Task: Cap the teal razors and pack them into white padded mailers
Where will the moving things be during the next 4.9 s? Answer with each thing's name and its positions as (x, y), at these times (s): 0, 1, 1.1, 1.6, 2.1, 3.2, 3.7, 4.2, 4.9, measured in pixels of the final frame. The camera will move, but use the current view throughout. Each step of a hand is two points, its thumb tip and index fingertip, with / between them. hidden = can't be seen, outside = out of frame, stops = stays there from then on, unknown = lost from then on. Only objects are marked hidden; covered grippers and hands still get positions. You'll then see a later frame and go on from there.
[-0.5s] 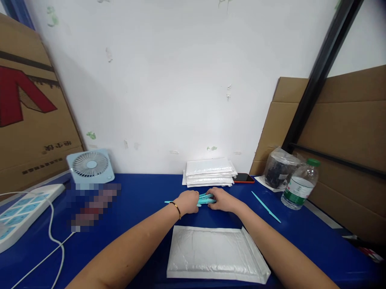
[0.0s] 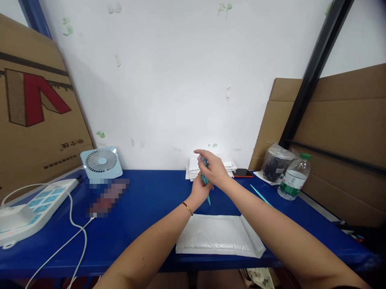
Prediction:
bunch of teal razors: (204, 176) (211, 183) (212, 182) (224, 195) (252, 207) hidden hidden hidden hidden
white padded mailer: (218, 235) (218, 235) (218, 235) (218, 235) (221, 233) (229, 204) (225, 201) (215, 210) (202, 217)
left hand: (212, 181)/(211, 176) (215, 189)/(214, 184) (214, 188)/(214, 181) (219, 203)/(217, 199) (229, 269)/(226, 203) (231, 217)/(222, 191) (232, 215)/(219, 188) (199, 209)/(216, 195) (213, 249)/(219, 243)
right hand: (201, 160)/(195, 155) (206, 184)/(205, 182) (210, 187)/(210, 174) (232, 205)/(231, 199) (258, 219)/(263, 218) (234, 188)/(252, 191) (230, 169)/(235, 171) (243, 224)/(239, 226) (224, 252)/(217, 241)

